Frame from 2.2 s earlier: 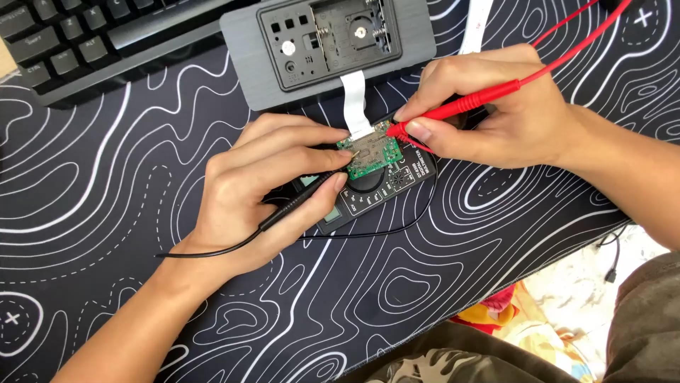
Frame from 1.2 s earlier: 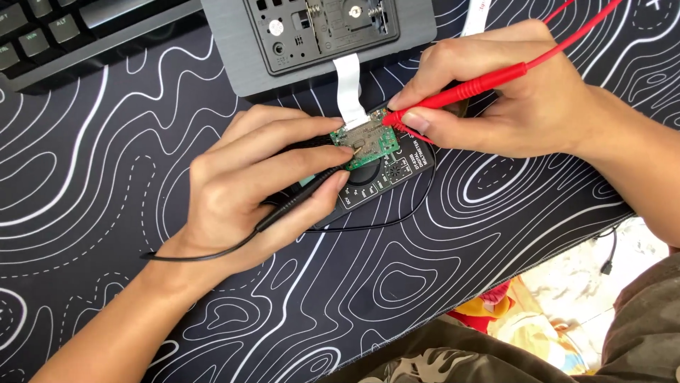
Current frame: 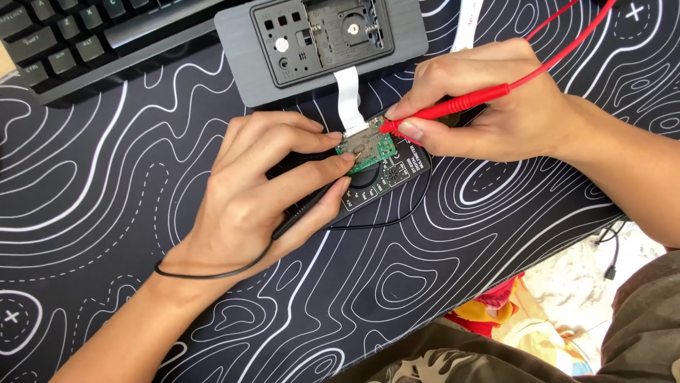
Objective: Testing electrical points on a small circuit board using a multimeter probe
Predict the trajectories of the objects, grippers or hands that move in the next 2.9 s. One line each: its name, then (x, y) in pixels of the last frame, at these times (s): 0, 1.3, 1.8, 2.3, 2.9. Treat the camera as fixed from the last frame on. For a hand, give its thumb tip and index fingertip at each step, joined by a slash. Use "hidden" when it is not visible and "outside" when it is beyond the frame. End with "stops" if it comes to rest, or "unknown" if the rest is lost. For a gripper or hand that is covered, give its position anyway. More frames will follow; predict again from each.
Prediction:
right hand: (401, 134)/(392, 116) (406, 120)/(400, 109) (393, 134)/(390, 123) stops

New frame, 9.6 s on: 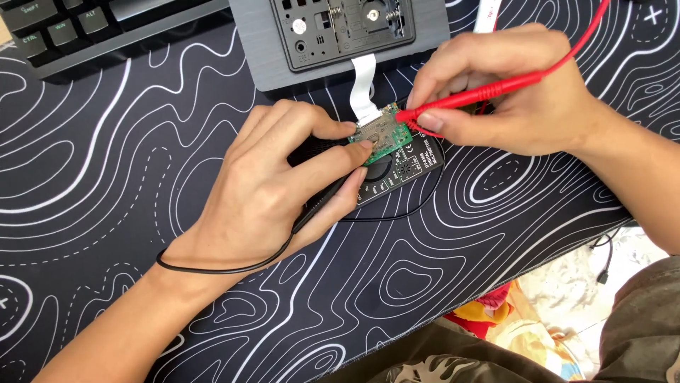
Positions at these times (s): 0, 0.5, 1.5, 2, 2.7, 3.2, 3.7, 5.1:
red multimeter probe: (470, 97) (471, 94) (469, 97) (467, 110) (453, 118) (459, 108) (463, 104) (478, 94)
black multimeter probe: (322, 202) (317, 203) (314, 187) (313, 190) (310, 193) (310, 191) (309, 186) (302, 191)
left hand: (362, 167)/(360, 154) (358, 173)/(358, 157) (352, 160)/(361, 145) (354, 160)/(360, 145) (353, 161)/(356, 147) (352, 160)/(357, 145) (351, 159)/(365, 143) (345, 162)/(354, 152)
right hand: (418, 126)/(414, 98) (417, 120)/(417, 98) (412, 115)/(428, 105) (407, 125)/(416, 109) (400, 132)/(411, 118) (402, 122)/(416, 110) (402, 119)/(417, 107) (416, 97)/(436, 94)

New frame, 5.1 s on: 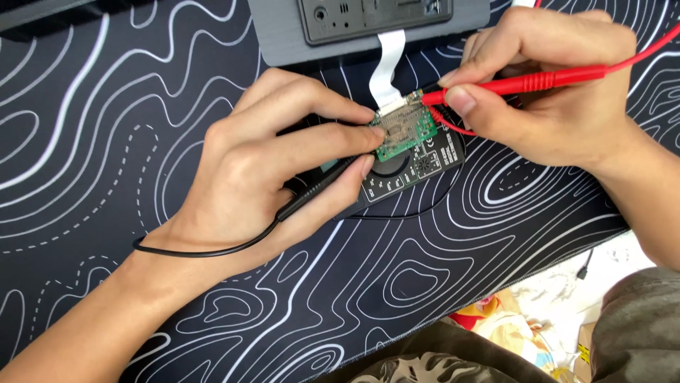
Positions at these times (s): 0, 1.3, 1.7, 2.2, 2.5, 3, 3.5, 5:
red multimeter probe: (514, 85) (497, 144) (496, 144) (512, 136) (500, 106) (495, 119) (496, 115) (494, 107)
black multimeter probe: (318, 186) (336, 198) (334, 197) (333, 199) (332, 199) (331, 199) (328, 200) (312, 176)
left hand: (369, 155)/(380, 144) (390, 156)/(396, 138) (390, 156)/(396, 138) (390, 154)/(394, 136) (389, 153)/(395, 138) (388, 155)/(394, 136) (387, 157)/(392, 138) (370, 154)/(379, 137)
right hand: (444, 84)/(465, 82) (430, 125)/(429, 122) (427, 133)/(425, 124) (434, 133)/(433, 120) (420, 126)/(419, 108) (420, 130)/(417, 110) (421, 130)/(416, 110) (427, 128)/(413, 112)

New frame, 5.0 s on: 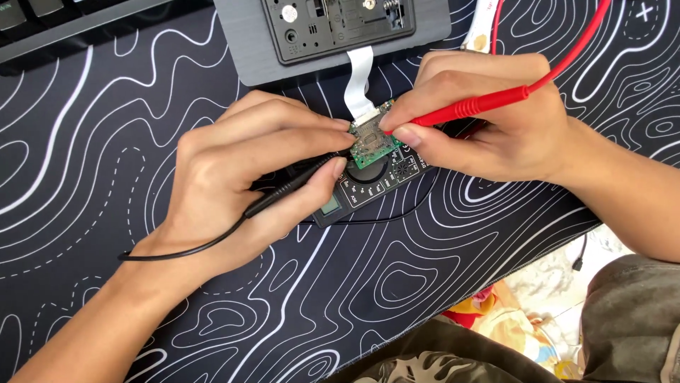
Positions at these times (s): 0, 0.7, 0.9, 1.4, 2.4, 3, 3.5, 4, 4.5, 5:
black multimeter probe: (290, 186) (301, 197) (295, 191) (296, 194) (304, 189) (306, 197) (309, 196) (308, 194) (309, 189) (302, 194)
left hand: (343, 162)/(351, 145) (351, 162)/(359, 148) (344, 165)/(353, 149) (344, 164)/(350, 151) (348, 164)/(356, 147) (356, 160)/(356, 152) (360, 162)/(361, 142) (359, 163)/(365, 144) (355, 165)/(365, 141) (354, 171)/(364, 145)

